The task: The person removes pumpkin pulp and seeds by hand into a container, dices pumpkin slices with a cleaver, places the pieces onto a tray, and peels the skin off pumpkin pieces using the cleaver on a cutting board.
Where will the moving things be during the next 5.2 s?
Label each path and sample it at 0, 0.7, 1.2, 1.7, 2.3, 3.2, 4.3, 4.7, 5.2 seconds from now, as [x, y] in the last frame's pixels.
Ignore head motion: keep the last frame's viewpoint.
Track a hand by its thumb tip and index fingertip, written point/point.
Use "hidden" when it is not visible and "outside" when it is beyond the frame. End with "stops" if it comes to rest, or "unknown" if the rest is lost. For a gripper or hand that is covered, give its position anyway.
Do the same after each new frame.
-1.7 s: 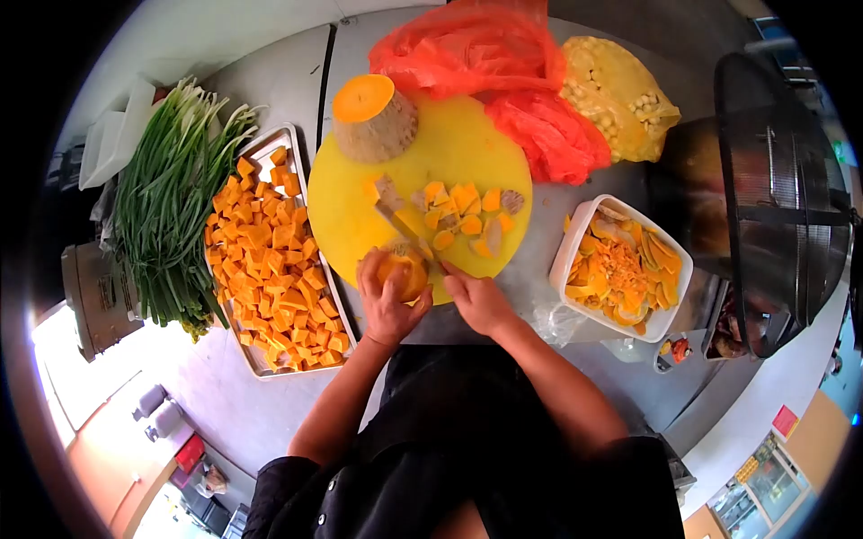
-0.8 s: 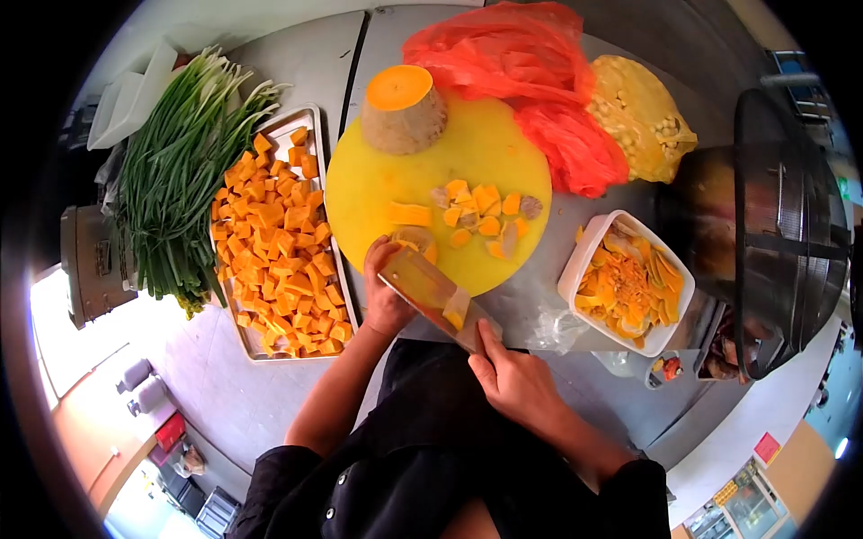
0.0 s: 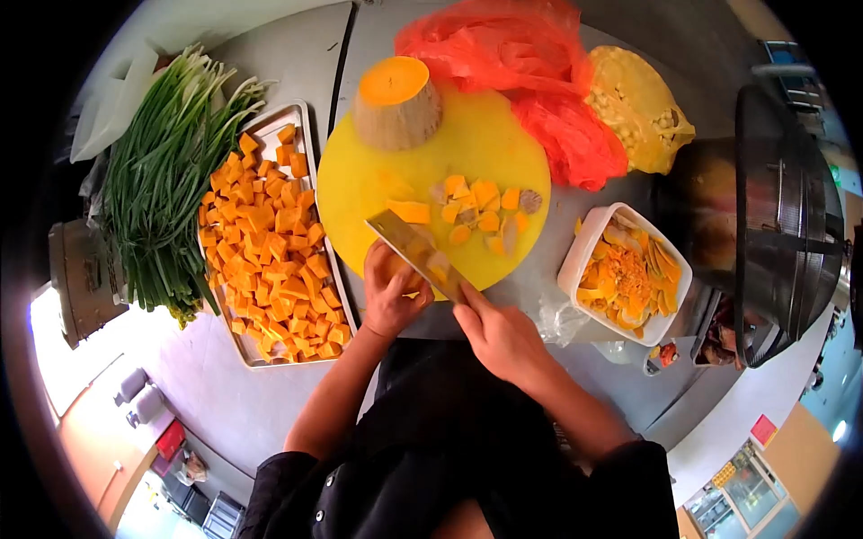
steel cleaver: [415, 252] [413, 245] [405, 219] [425, 254] [428, 295] [419, 251] [420, 287] [383, 218] [405, 238]
left hand: [423, 284]/[417, 264] [421, 280]/[416, 259] [423, 278]/[414, 256] [419, 284]/[404, 252] [421, 287]/[415, 258] [415, 286]/[409, 257] [415, 279]/[405, 250] stops
right hand: [459, 308]/[468, 287] [458, 294]/[460, 280] [447, 256]/[446, 250] [460, 305]/[468, 281] [477, 353]/[495, 315] [464, 294]/[464, 290] [464, 346]/[482, 310] [419, 261]/[427, 252] [443, 284]/[439, 275]

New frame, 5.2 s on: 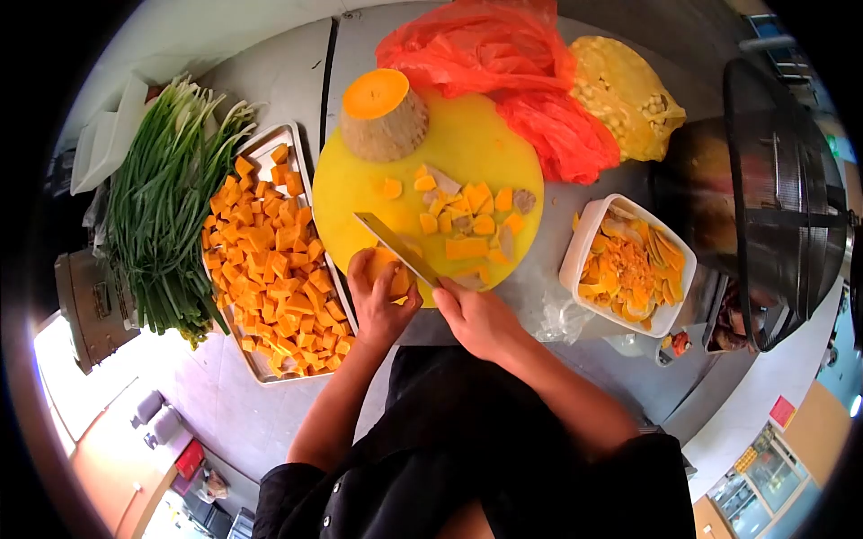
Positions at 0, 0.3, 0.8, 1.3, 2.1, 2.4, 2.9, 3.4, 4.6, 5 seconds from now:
steel cleaver: [398, 248] [398, 222] [398, 282] [385, 276] [379, 227] [411, 211] [397, 265] [384, 226] [478, 265] [451, 261]
round pumpkin chunk: [391, 271] [390, 267] [391, 262] [390, 264] [382, 268] [386, 264] [381, 255] [377, 260] [329, 216] [329, 216]
left hand: [409, 285]/[396, 261] [407, 286]/[395, 263] [394, 293]/[386, 265] [402, 289]/[392, 267] [398, 287]/[389, 266] [392, 289]/[387, 265] [389, 283]/[386, 249] [386, 285]/[381, 254] [469, 269]/[454, 248] [470, 275]/[457, 263]
right hand: [438, 291]/[435, 282] [432, 256]/[429, 266] [447, 336]/[456, 303] [426, 325]/[446, 298] [416, 261]/[422, 268] [446, 251]/[444, 271] [445, 311]/[452, 304] [419, 258]/[416, 258] [487, 315]/[507, 297] [474, 321]/[490, 300]

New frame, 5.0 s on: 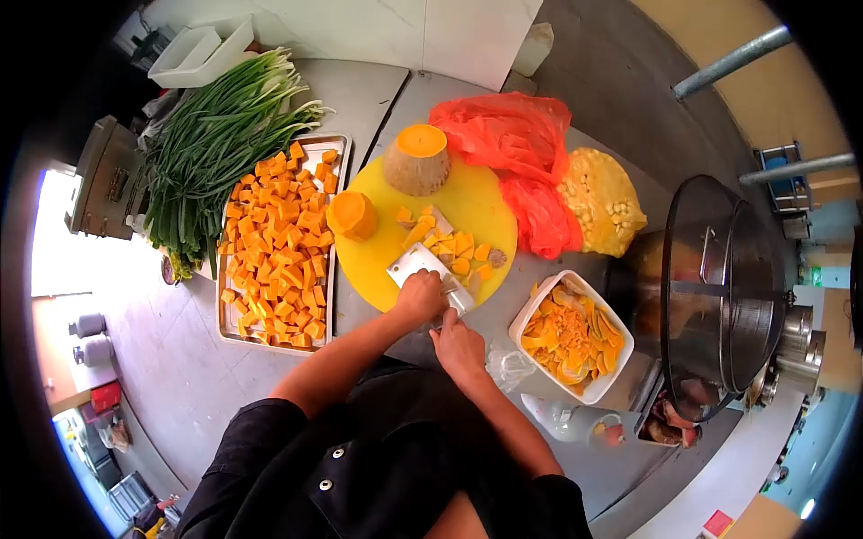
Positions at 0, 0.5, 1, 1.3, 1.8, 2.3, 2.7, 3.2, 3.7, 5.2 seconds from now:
steel cleaver: [430, 279] [450, 312] [459, 272] [490, 301] [464, 267] [452, 257] [570, 341] [609, 396] [482, 299] [461, 283]
round pumpkin chunk: [352, 214] [352, 214] [352, 214] [352, 214] [352, 214] [352, 214] [352, 214] [352, 214] [352, 214] [406, 259]
pile of pumpkin peel scraps: [450, 245] [450, 245] [435, 259] [436, 252] [440, 258] [443, 249] [565, 326] [579, 339] [566, 336] [566, 336]
left hand: [440, 298]/[433, 286] [404, 257]/[404, 247] [434, 308]/[432, 249] [433, 283]/[442, 227] [445, 289]/[448, 237] [449, 272]/[451, 234] [559, 356]/[582, 324] [585, 345]/[596, 322] [426, 254]/[420, 228] [407, 283]/[401, 233]
right hand: [432, 331]/[450, 318] [456, 361]/[476, 348] [465, 321]/[478, 301] [492, 342]/[489, 342] [448, 302]/[449, 311] [437, 293]/[440, 300] [531, 366]/[529, 371] [578, 415]/[576, 417] [469, 335]/[474, 345] [459, 331]/[470, 331]

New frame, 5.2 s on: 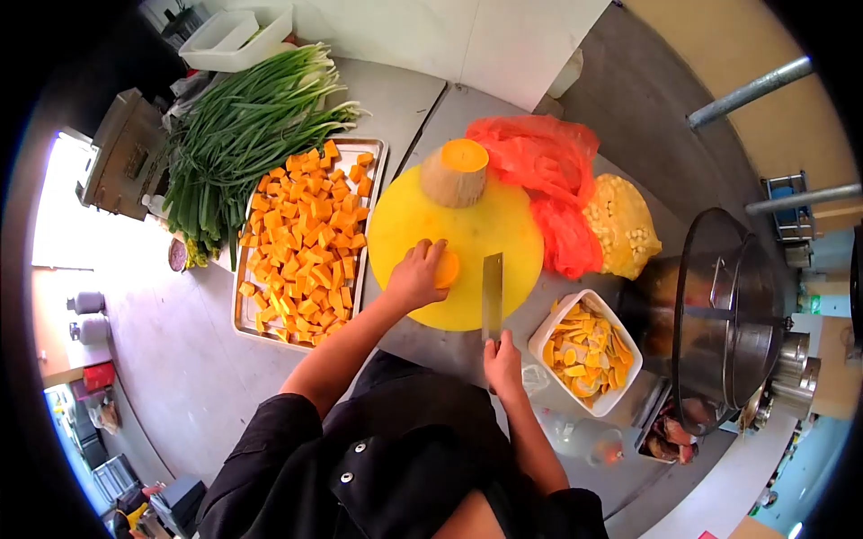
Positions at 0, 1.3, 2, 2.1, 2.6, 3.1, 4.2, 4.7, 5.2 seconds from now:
steel cleaver: [492, 295] [450, 245] [429, 257] [427, 257] [483, 263] [508, 314] [493, 283] [484, 285] [479, 285]
flat pumpkin slice: hidden hidden [453, 270] [453, 270] [453, 270] [470, 270] [444, 296] [452, 282] [449, 282]
thick pumpkin slab: hidden hidden [412, 268] [411, 266] [435, 251] [402, 227] stops
left hand: [443, 291]/[441, 243] [427, 284]/[428, 270] [424, 283]/[426, 272] [423, 284]/[425, 272] [441, 283]/[438, 257] [472, 262]/[467, 236] [428, 300]/[444, 290] [442, 308]/[441, 284] [435, 311]/[438, 290]
right hand: [488, 341]/[498, 342] [458, 298]/[469, 274] [442, 307]/[452, 301] [440, 302]/[449, 295] [479, 313]/[499, 294] [496, 354]/[511, 347] [490, 335]/[498, 339] stops

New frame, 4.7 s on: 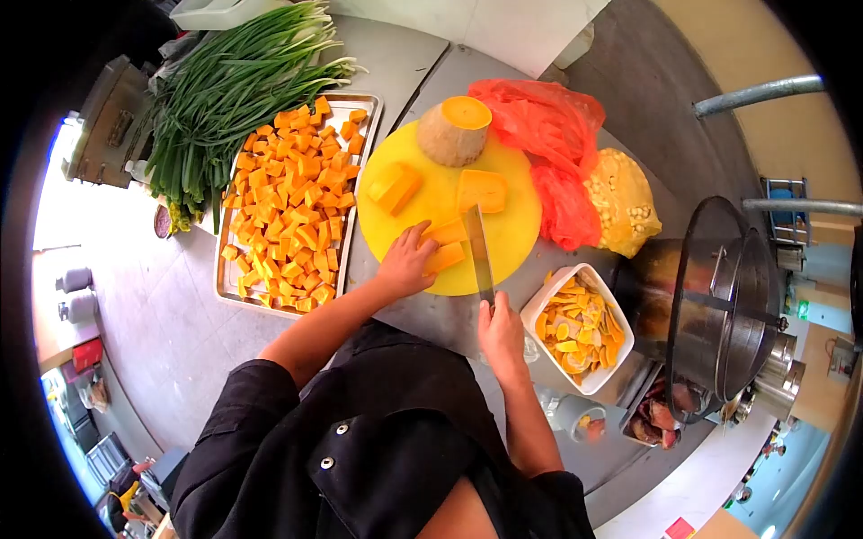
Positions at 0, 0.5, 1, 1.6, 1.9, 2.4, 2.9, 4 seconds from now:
steel cleaver: [479, 251] [474, 251] [451, 229] [453, 232] [436, 241] [428, 245] [453, 248] [427, 243]
flat pumpkin slice: [444, 247] [441, 247] [439, 246] [438, 249] [434, 248] [436, 242] [458, 239] [418, 222]
left hand: [433, 273]/[433, 248] [425, 276]/[429, 254] [423, 276]/[427, 259] [423, 274]/[429, 256] [423, 274]/[425, 260] [422, 271]/[422, 260] [477, 261]/[479, 239] [426, 245]/[418, 212]
right hand: [483, 303]/[493, 300] [487, 307]/[496, 305] [466, 286]/[478, 281] [470, 279]/[479, 277] [451, 284]/[460, 278] [445, 291]/[454, 287] [474, 299]/[485, 288] [422, 284]/[432, 289]

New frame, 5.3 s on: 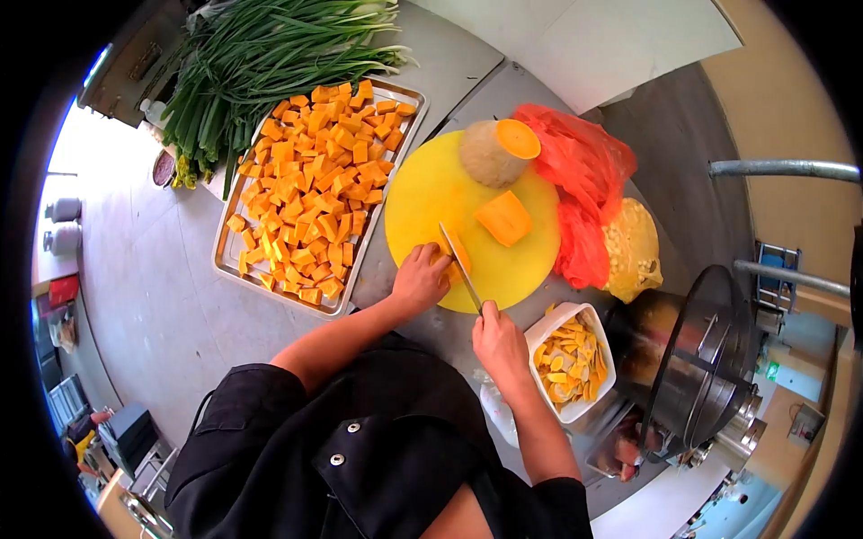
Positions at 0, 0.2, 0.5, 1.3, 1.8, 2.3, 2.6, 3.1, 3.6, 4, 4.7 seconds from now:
steel cleaver: [458, 264] [457, 267] [450, 254] [449, 269] [506, 321] [478, 270] [468, 263] [451, 249] [433, 242] [441, 230] [455, 267]
thick pumpkin slab: [452, 257] [451, 257] [453, 255] [463, 266] [466, 267] [452, 257] [448, 261] [445, 256] [444, 254] [443, 249] [466, 257]
left hand: [445, 279]/[448, 260] [443, 279]/[447, 261] [442, 280]/[447, 262] [466, 259]/[474, 256] [441, 277]/[481, 260] [446, 279]/[444, 238] [435, 276]/[448, 254] [427, 269]/[438, 251] [420, 270]/[429, 255] [424, 271]/[432, 253] [472, 280]/[480, 250]
right hand: [479, 318]/[488, 316] [478, 319]/[487, 315] [463, 302]/[472, 299] [465, 314]/[474, 310] [496, 367]/[503, 368] [476, 317]/[484, 319] [469, 317]/[479, 311] [455, 299]/[464, 292] [439, 292]/[450, 288] [459, 283]/[467, 275] [441, 303]/[442, 309]

